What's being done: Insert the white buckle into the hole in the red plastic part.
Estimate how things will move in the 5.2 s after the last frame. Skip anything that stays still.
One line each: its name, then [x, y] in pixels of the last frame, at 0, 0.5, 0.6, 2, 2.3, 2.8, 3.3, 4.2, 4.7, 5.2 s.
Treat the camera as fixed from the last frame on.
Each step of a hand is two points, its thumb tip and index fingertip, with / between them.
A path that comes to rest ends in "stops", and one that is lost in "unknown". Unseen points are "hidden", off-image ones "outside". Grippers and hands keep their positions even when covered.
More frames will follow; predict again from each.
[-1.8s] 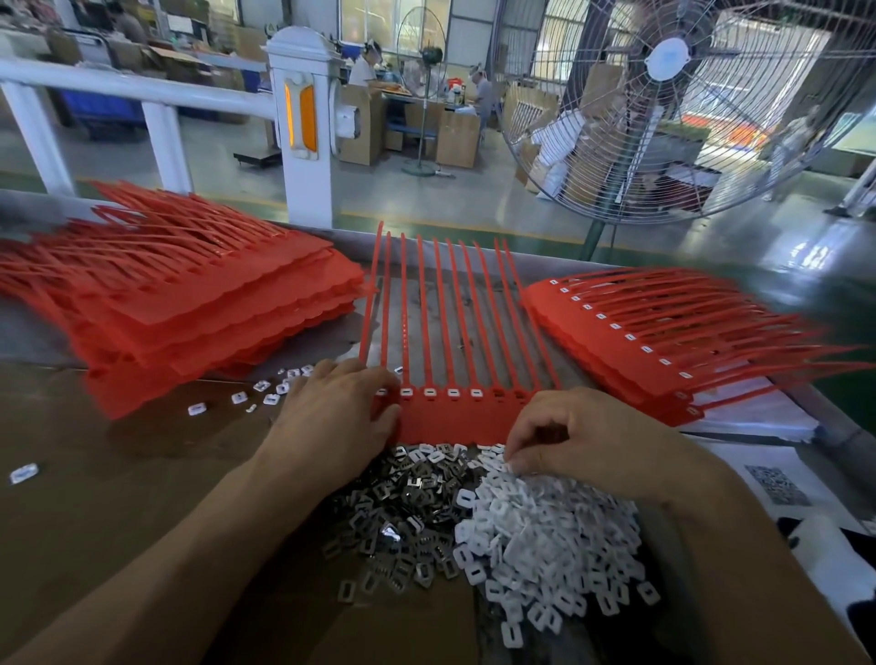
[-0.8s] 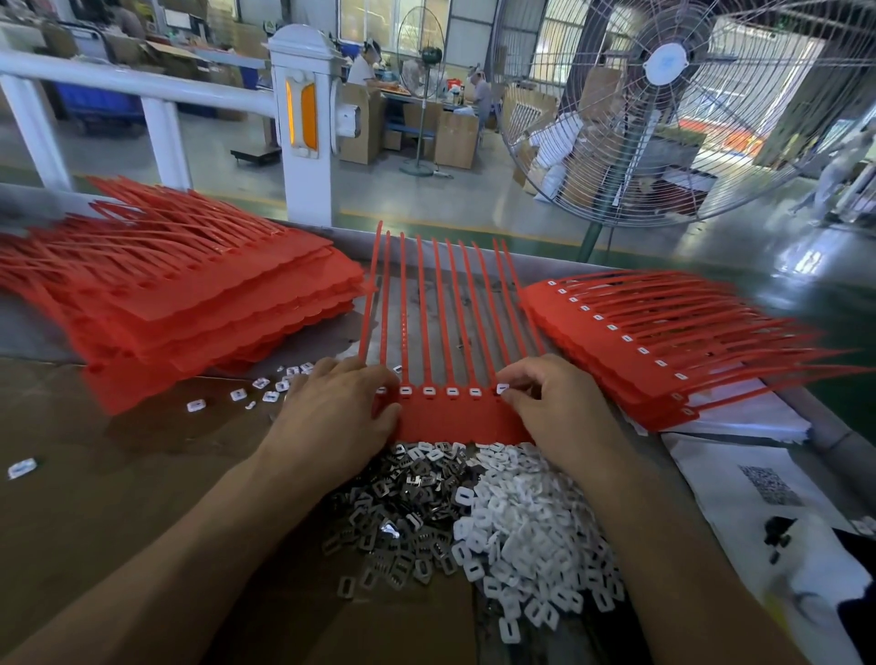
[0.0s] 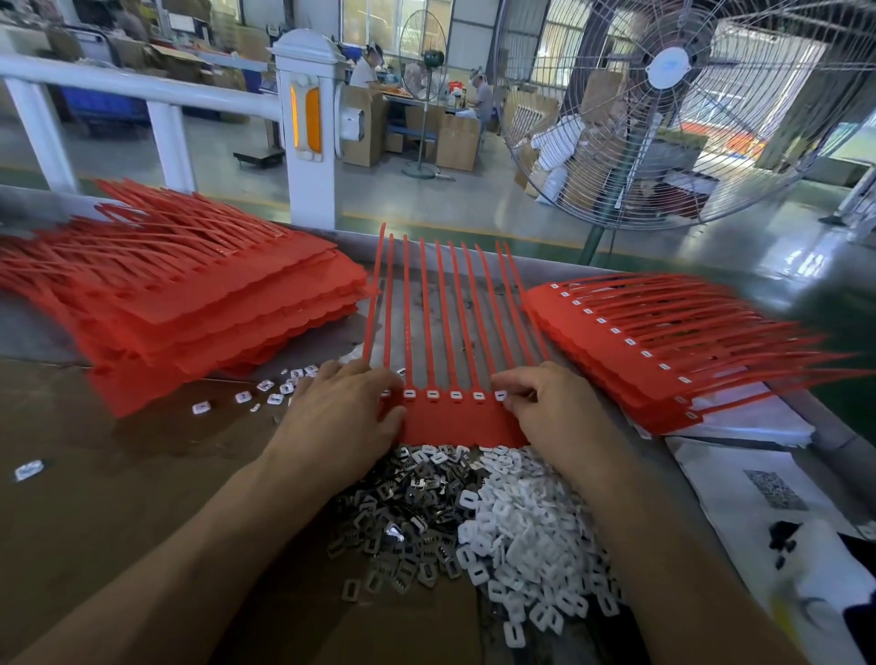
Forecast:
white plastic buckle: hidden hidden hidden [515, 459] [514, 432] [511, 390] [532, 393] [523, 396] stops
right hand: [512, 389]/[492, 372] [516, 395]/[496, 384] [517, 398]/[493, 387] [505, 448]/[516, 453] [510, 398]/[511, 400] [511, 395]/[508, 378] [530, 394]/[527, 385] [534, 397]/[523, 381] [532, 406]/[518, 403] [544, 399]/[525, 387]

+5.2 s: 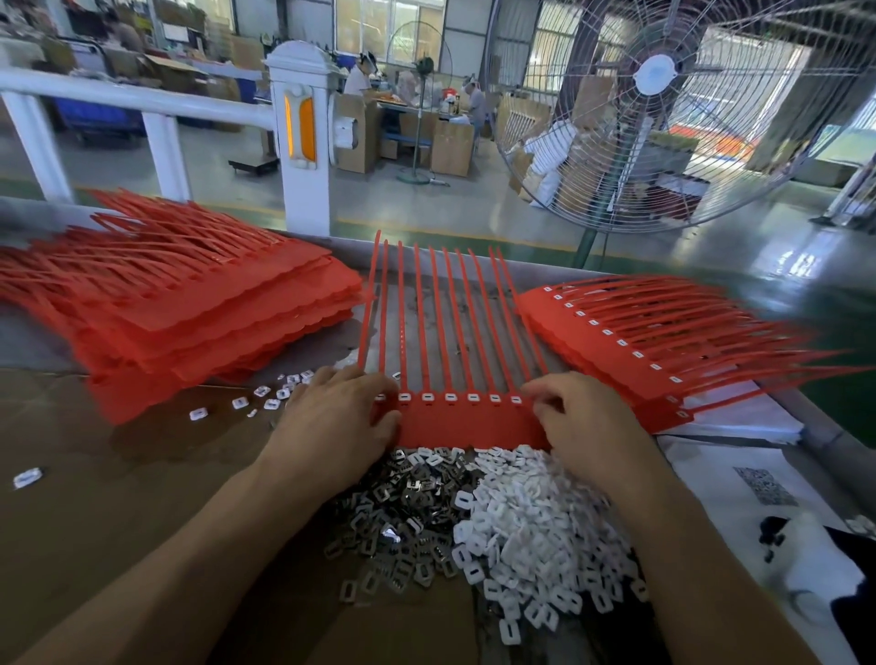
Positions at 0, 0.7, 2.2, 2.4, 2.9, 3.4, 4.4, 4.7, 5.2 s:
white plastic buckle: hidden [521, 452] [537, 399] [536, 399] [536, 400] [537, 399] hidden hidden hidden
white plastic buckle: hidden hidden hidden hidden hidden hidden [512, 449] [509, 450] [529, 405]
right hand: [538, 400]/[520, 388] [516, 451]/[523, 448] [543, 389]/[526, 390] [543, 391]/[524, 391] [561, 397]/[534, 391] [559, 401]/[531, 394] [511, 451]/[517, 447] [508, 452]/[515, 448] [533, 399]/[530, 411]

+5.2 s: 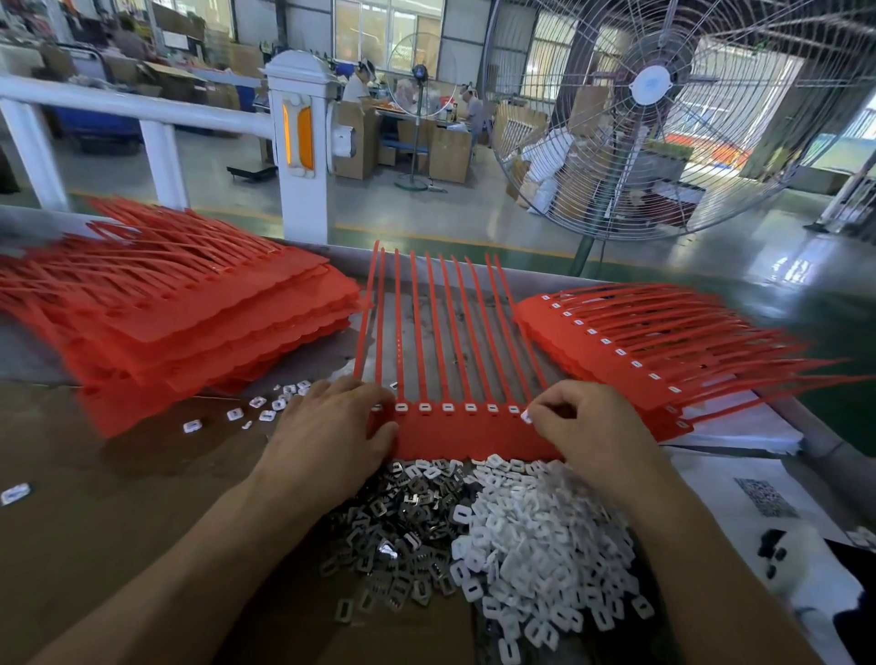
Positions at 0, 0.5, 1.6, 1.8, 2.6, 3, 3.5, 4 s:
red plastic seal strip: [448, 422] [447, 421] [449, 420] [450, 420] [447, 421] [450, 420] [450, 416] [452, 404]
white plastic buckle: [491, 409] [491, 409] [491, 409] [491, 409] [491, 409] [488, 405] [481, 400] [485, 389]
white plastic buckle: [513, 410] [513, 410] [513, 410] [513, 410] [513, 410] [509, 407] [503, 396] [509, 386]
white plastic buckle: hidden [534, 409] [534, 409] [534, 409] [534, 409] [530, 408] [526, 389] [532, 381]
white plastic buckle: [527, 415] [558, 402] [554, 407] [553, 406] [551, 409] [550, 408] [548, 381] [555, 373]
left hand: [399, 416]/[397, 383] [399, 414]/[395, 382] [399, 414]/[397, 383] [400, 414]/[398, 382] [398, 417]/[393, 380] [389, 408]/[352, 376] [355, 371]/[350, 376] [350, 359]/[351, 364]
right hand: [531, 410]/[529, 422] [563, 393]/[557, 407] [560, 408]/[549, 408] [561, 411]/[557, 418] [563, 412]/[549, 413] [554, 404]/[569, 435] [553, 378]/[546, 396] [546, 391]/[533, 411]

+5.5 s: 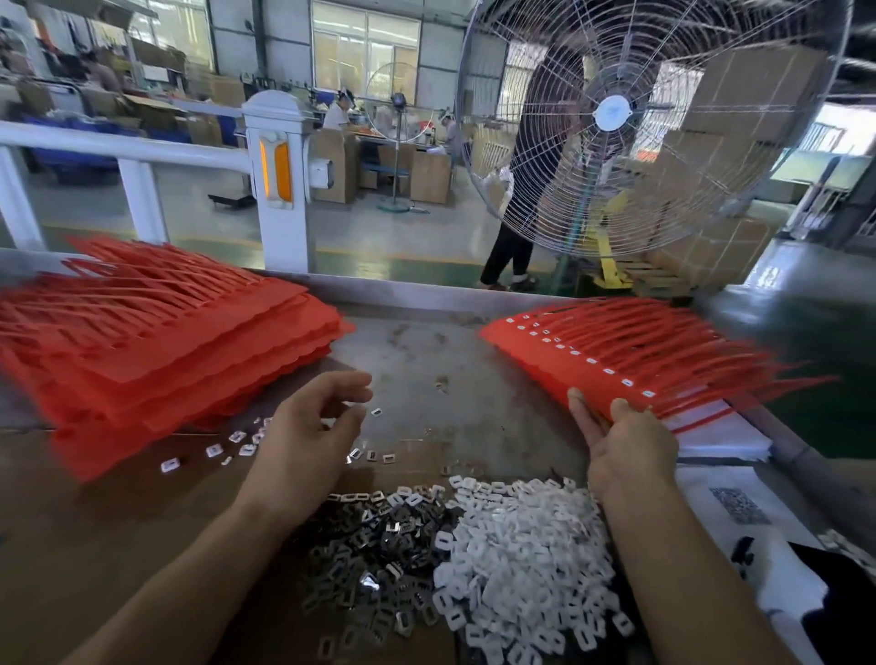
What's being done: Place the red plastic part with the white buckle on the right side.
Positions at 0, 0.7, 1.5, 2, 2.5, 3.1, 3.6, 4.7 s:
red plastic seal strip: [185, 326] [185, 326] [179, 326] [187, 312] [284, 344] [269, 338] [380, 354] [446, 380]
left hand: [359, 408]/[372, 379] [296, 364]/[288, 338] [214, 339]/[203, 313] [227, 322]/[224, 296] [324, 375]/[335, 405] [294, 357]/[296, 358] [390, 391]/[419, 400] [351, 410]/[365, 416]
right hand: [612, 405]/[617, 399] [575, 376]/[542, 397] [527, 386]/[508, 410] [518, 388]/[501, 414] [523, 386]/[505, 412] [521, 384]/[503, 409] [502, 370]/[460, 401] [543, 384]/[540, 376]

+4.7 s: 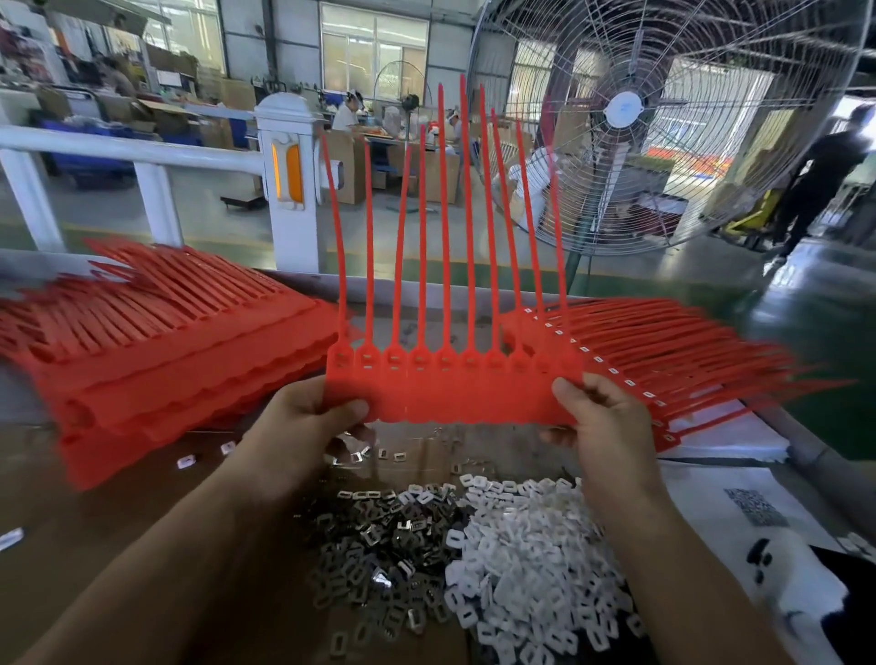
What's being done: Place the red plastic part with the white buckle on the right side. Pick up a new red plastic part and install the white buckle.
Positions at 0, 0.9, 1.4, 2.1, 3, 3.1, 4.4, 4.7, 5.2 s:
red plastic seal strip: [457, 377] [453, 423] [451, 436] [450, 434] [449, 432] [450, 433] [434, 455] stops
small metal clip: hidden hidden hidden hidden hidden [425, 507] [418, 426] stops
left hand: [362, 407]/[377, 413] [342, 419]/[350, 384] [354, 425]/[349, 393] [353, 429]/[348, 404] [354, 423]/[353, 413] [355, 423]/[353, 414] [410, 432]/[423, 422] [420, 437]/[423, 431] [420, 438]/[417, 430]
right hand: [554, 382]/[551, 373] [554, 409]/[557, 397] [548, 423]/[561, 410] [412, 511]/[435, 489] [420, 507]/[429, 501] [416, 514]/[427, 499] [419, 414]/[416, 430] [423, 415]/[411, 428] [419, 419]/[412, 435]

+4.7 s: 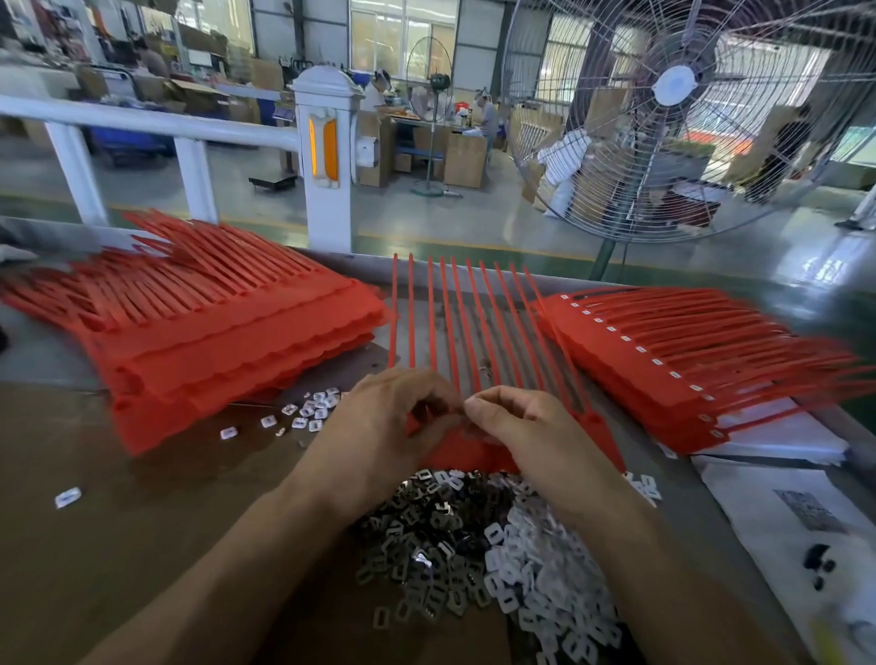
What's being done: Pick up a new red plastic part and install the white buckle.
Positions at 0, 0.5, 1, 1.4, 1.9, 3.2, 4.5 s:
red plastic seal strip: [478, 440] [478, 440] [478, 440] [476, 444] [472, 452] [495, 419] [480, 444]
small metal clip: [463, 409] [460, 410] [386, 400] [394, 408] [389, 412] hidden hidden
small metal clip: hidden hidden hidden hidden hidden [424, 484] [463, 401]
left hand: [462, 422]/[466, 416] [462, 422]/[459, 414] [387, 397]/[384, 398] [393, 407]/[392, 405] [384, 396]/[389, 397] [395, 391]/[384, 402] [454, 410]/[464, 399]
right hand: [465, 400]/[451, 412] [462, 403]/[451, 420] [466, 402]/[451, 415] [460, 407]/[448, 418] [455, 421]/[447, 426] [426, 483]/[432, 490] [470, 395]/[459, 399]

